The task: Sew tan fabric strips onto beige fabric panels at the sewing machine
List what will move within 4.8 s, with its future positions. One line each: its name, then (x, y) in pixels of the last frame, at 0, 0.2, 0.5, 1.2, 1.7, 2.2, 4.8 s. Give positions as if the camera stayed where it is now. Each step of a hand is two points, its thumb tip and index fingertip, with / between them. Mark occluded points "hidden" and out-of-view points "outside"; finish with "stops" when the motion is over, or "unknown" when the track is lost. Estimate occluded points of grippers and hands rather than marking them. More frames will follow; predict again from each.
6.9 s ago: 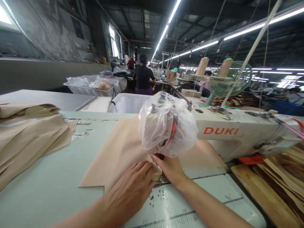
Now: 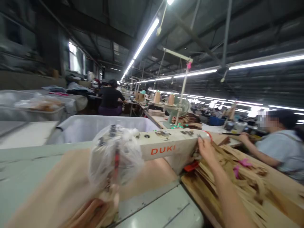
beige fabric panel with zipper: hidden (106, 190) (107, 188) (103, 188) (102, 188) (102, 186) (147, 195)
right hand: (207, 133)/(206, 142) (198, 153)/(198, 149) (131, 200)/(114, 200) (130, 197)/(113, 194) (133, 196)/(116, 190) (134, 194)/(118, 187) (209, 135)/(213, 137)

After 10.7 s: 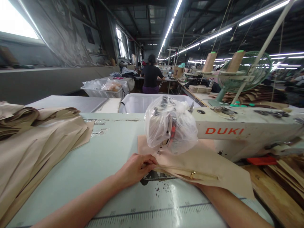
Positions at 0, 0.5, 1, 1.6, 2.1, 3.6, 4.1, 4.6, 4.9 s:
beige fabric panel with zipper: (190, 166) (188, 165) (180, 154) (178, 155) (178, 155) (178, 154) (178, 154) (175, 156) (177, 154)
left hand: (154, 167)/(157, 167) (148, 192)/(157, 171) (156, 177)/(162, 157) (156, 177)/(160, 160) (153, 162)/(156, 162) (156, 162)/(157, 162) (155, 163)/(157, 163) (156, 165)/(160, 164) (155, 164)/(161, 164)

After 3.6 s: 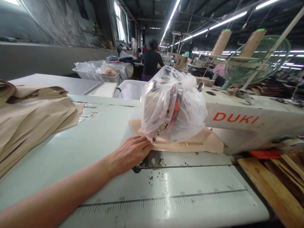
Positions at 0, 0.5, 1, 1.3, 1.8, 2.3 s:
left hand: (151, 149)/(152, 150) (150, 150)/(152, 150) (151, 152)/(156, 152) (150, 152)/(156, 152) (148, 152)/(158, 148) (149, 152)/(160, 146)

